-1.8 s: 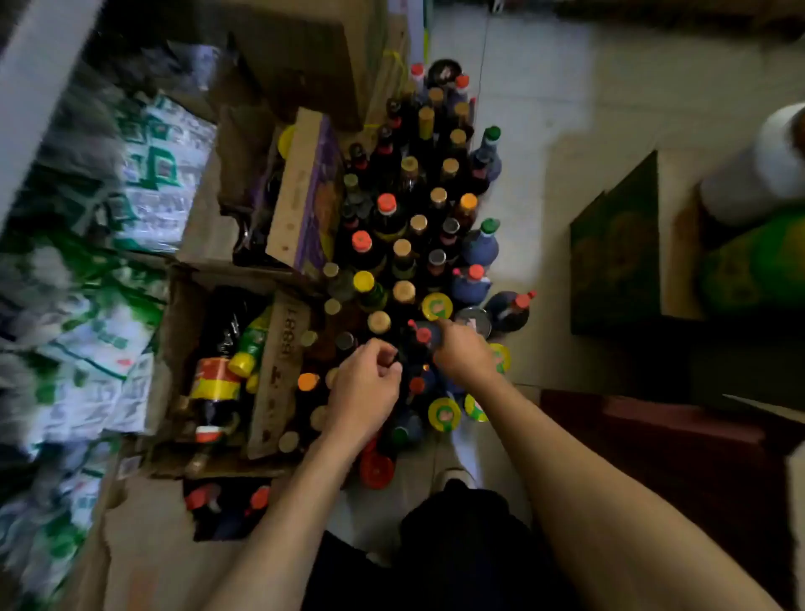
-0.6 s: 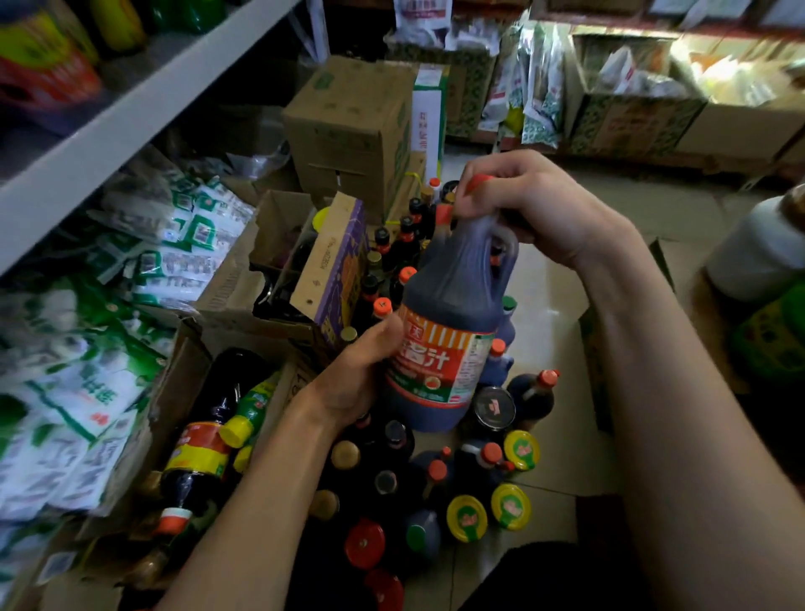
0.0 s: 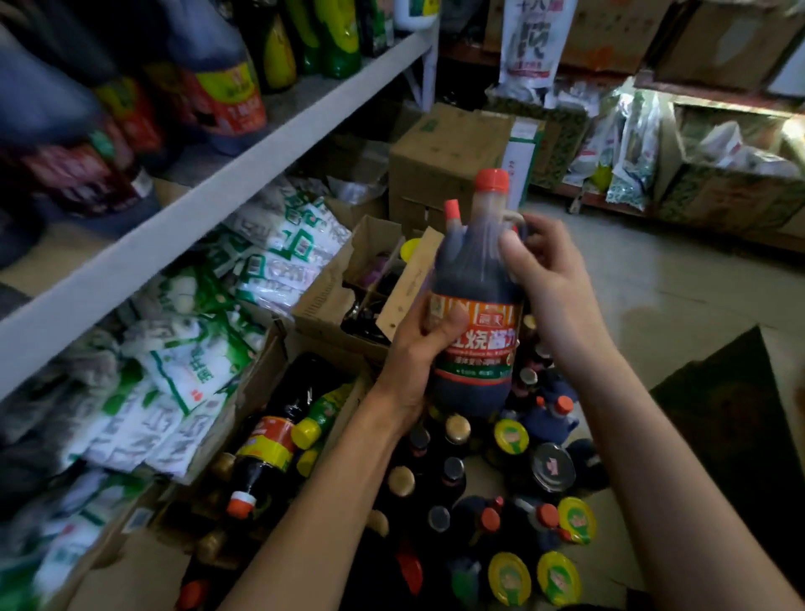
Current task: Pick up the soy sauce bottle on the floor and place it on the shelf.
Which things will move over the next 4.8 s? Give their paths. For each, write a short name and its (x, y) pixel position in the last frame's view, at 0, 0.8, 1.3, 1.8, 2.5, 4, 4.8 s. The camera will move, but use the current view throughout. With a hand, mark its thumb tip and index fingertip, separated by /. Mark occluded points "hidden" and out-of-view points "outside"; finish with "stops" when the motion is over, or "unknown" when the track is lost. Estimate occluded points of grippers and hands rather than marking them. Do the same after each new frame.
sauce jug with striped red and green label: (478, 315) (161, 97) (87, 82) outside hidden hidden hidden
left hand: (478, 307)/(464, 292) (115, 49)/(94, 50) outside/(23, 46) unknown
right hand: (498, 236)/(507, 214) outside outside unknown

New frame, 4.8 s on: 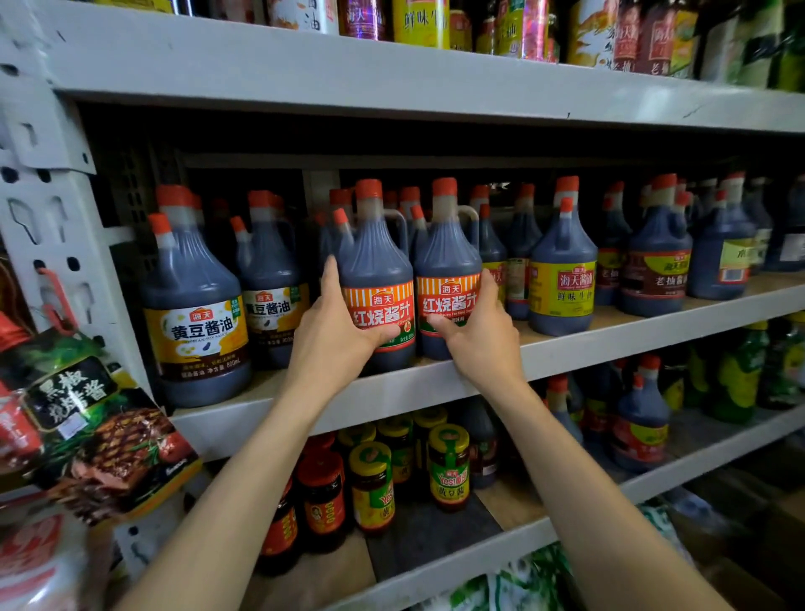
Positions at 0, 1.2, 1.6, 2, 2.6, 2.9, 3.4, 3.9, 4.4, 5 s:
sauce jug with striped red and green label: (377, 290) hidden hidden hidden hidden hidden (352, 283) stops
soy sauce jug with red and yellow label: hidden hidden hidden hidden outside outside outside (705, 575) (677, 470) (698, 476)
left hand: (398, 329)/(328, 252) outside outside outside outside outside outside (700, 571)/(694, 560) (687, 474)/(678, 459) (689, 480)/(693, 467)
right hand: (427, 317)/(478, 271) outside outside outside outside outside (790, 569)/outside (696, 479)/(724, 458) (677, 379)/(676, 360) (708, 458)/(726, 420)

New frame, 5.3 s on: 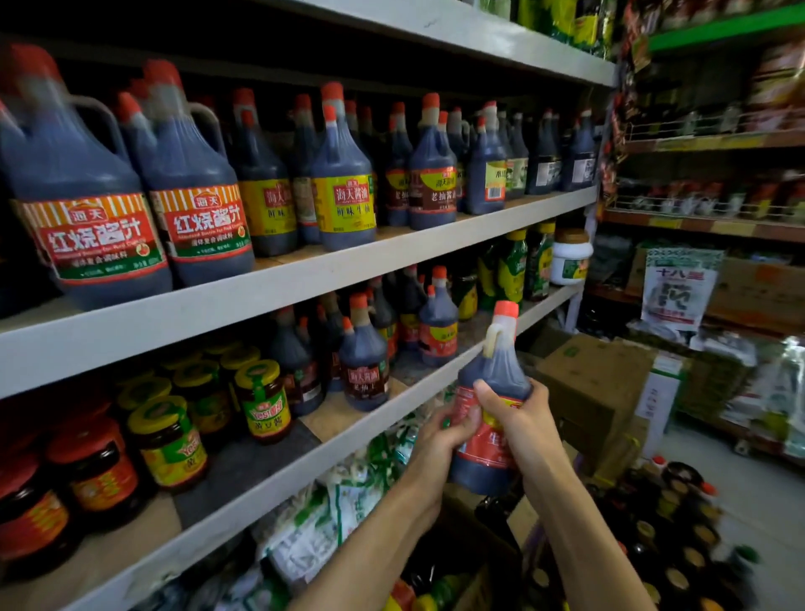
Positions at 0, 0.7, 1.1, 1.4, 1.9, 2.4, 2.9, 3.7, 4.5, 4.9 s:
soy sauce jug with red and yellow label: (491, 409) (478, 406) (437, 350) (463, 416) (477, 457) (483, 463) (470, 443) (458, 437) (461, 435) (465, 437)
dark soy sauce jug with maroon label: (364, 362) (364, 362) (364, 362) (364, 362) (366, 359) (354, 381) (346, 375) stops
left hand: (484, 416)/(479, 410) (469, 424)/(457, 395) (347, 425)/(341, 416) (343, 423)/(342, 413) (388, 350)/(349, 341) (364, 339)/(325, 307) (394, 312)/(389, 290) (394, 327)/(390, 301) (453, 322)/(425, 310) (448, 321)/(424, 308)
right hand: (471, 384)/(508, 376) (453, 390)/(492, 362) (410, 347)/(449, 316) (437, 416)/(472, 383) (452, 459)/(485, 428) (458, 463)/(493, 429) (450, 442)/(478, 406) (435, 433)/(469, 403) (438, 433)/(473, 403) (443, 435)/(478, 405)

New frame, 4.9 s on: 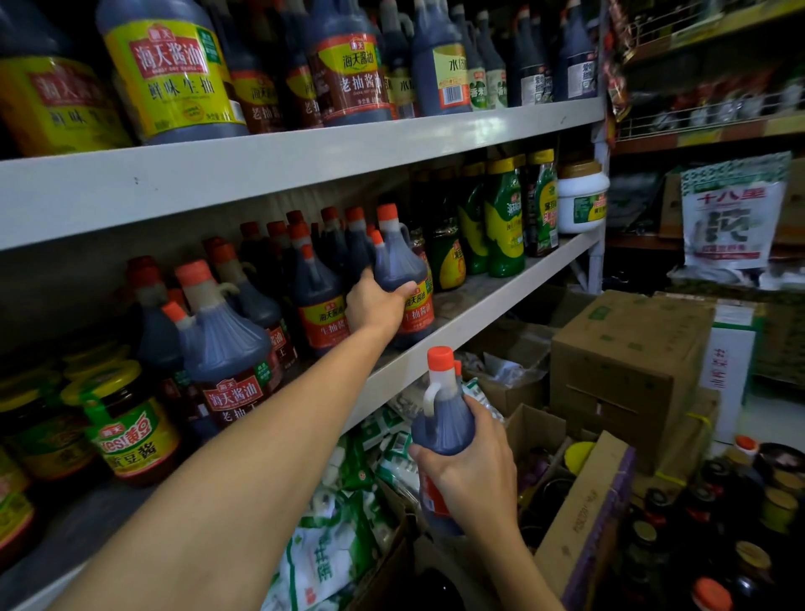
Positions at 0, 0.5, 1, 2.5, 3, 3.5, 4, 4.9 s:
soy sauce jug with red and yellow label: (444, 443) (439, 441) (353, 298) (350, 308) stops
dark soy sauce jug with maroon label: (226, 363) (226, 363) (226, 363) (235, 366) (279, 340) (288, 338) stops
dark soy sauce jug with maroon label: (163, 353) (163, 353) (163, 353) (163, 353) (163, 353) (163, 353) (163, 353) (188, 363)
left hand: (413, 281)/(380, 270) (397, 279)/(362, 270) (188, 421)/(200, 437) (264, 401)/(207, 390) (318, 374)/(252, 379) (315, 375)/(262, 363) (132, 327)/(102, 297) (191, 334)/(156, 310)
right hand: (407, 443)/(462, 392) (399, 440)/(457, 387) (313, 303)/(371, 259) (372, 358)/(403, 320) (434, 478)/(424, 458) (462, 543)/(445, 521) (437, 551)/(419, 539) (197, 436)/(211, 388)

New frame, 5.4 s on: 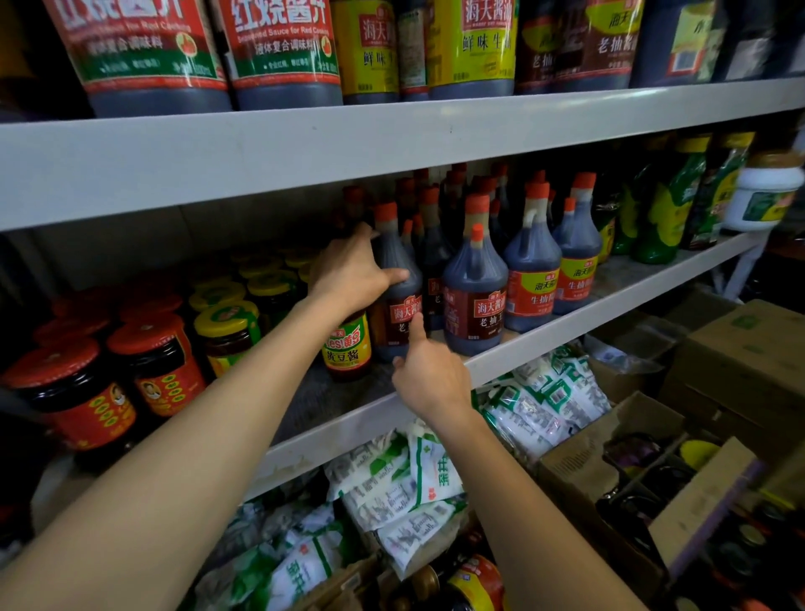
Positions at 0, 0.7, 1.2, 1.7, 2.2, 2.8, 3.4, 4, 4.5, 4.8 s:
yellow-lidded soybean paste jar: (346, 338) (347, 330) (337, 321) (345, 320) (338, 317) (341, 337) (359, 338) stops
yellow-lidded soybean paste jar: (323, 288) (323, 288) (323, 288) (323, 288) (323, 288) (323, 288) (330, 304) stops
left hand: (408, 272)/(373, 233) (359, 309)/(355, 279) (334, 317)/(307, 283) (339, 354)/(342, 338) (270, 260)/(289, 241) (299, 274)/(316, 257) (347, 282)/(330, 276) (352, 291)/(335, 251) (340, 293)/(337, 262) (332, 291)/(337, 266)
right hand: (398, 356)/(422, 304) (373, 372)/(381, 316) (353, 358)/(371, 313) (349, 348)/(373, 339) (330, 339)/(359, 300) (328, 346)/(353, 278) (346, 334)/(375, 274) stops

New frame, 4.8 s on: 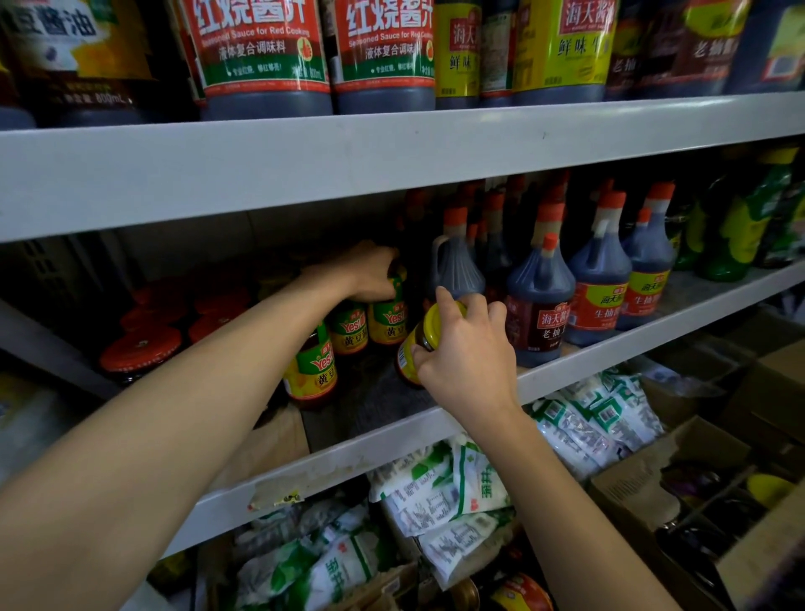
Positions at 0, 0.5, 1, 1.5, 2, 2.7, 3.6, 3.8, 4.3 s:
yellow-lidded soybean paste jar: (424, 344) (396, 325) stops
yellow-lidded soybean paste jar: (308, 360) (308, 360) (308, 360) (308, 360) (308, 360) (352, 351) (308, 352) (300, 347) (294, 348)
yellow-lidded soybean paste jar: (386, 306) (384, 301) (381, 296) stops
yellow-lidded soybean paste jar: (347, 320) (346, 319) (345, 318) (344, 318) (327, 303) stops
red-lidded chili sauce jar: (146, 363) (146, 363) (146, 363) (146, 363) (146, 363) (146, 363) (146, 363) (146, 363) (126, 410)
left hand: (391, 293)/(394, 268) (402, 283)/(410, 281) (410, 311)/(403, 284) (348, 293)/(336, 276) (337, 287)/(308, 292) (275, 274)/(285, 280) (267, 291)/(268, 297) (239, 317)/(250, 301) (226, 347)/(234, 302)
right hand: (411, 341)/(445, 280) (392, 344)/(404, 296) (408, 355)/(422, 352) (408, 354)/(420, 351) (385, 366)/(393, 360) (328, 349)/(385, 318) (285, 357)/(340, 320) (279, 349)/(337, 308) (297, 381)/(310, 348)

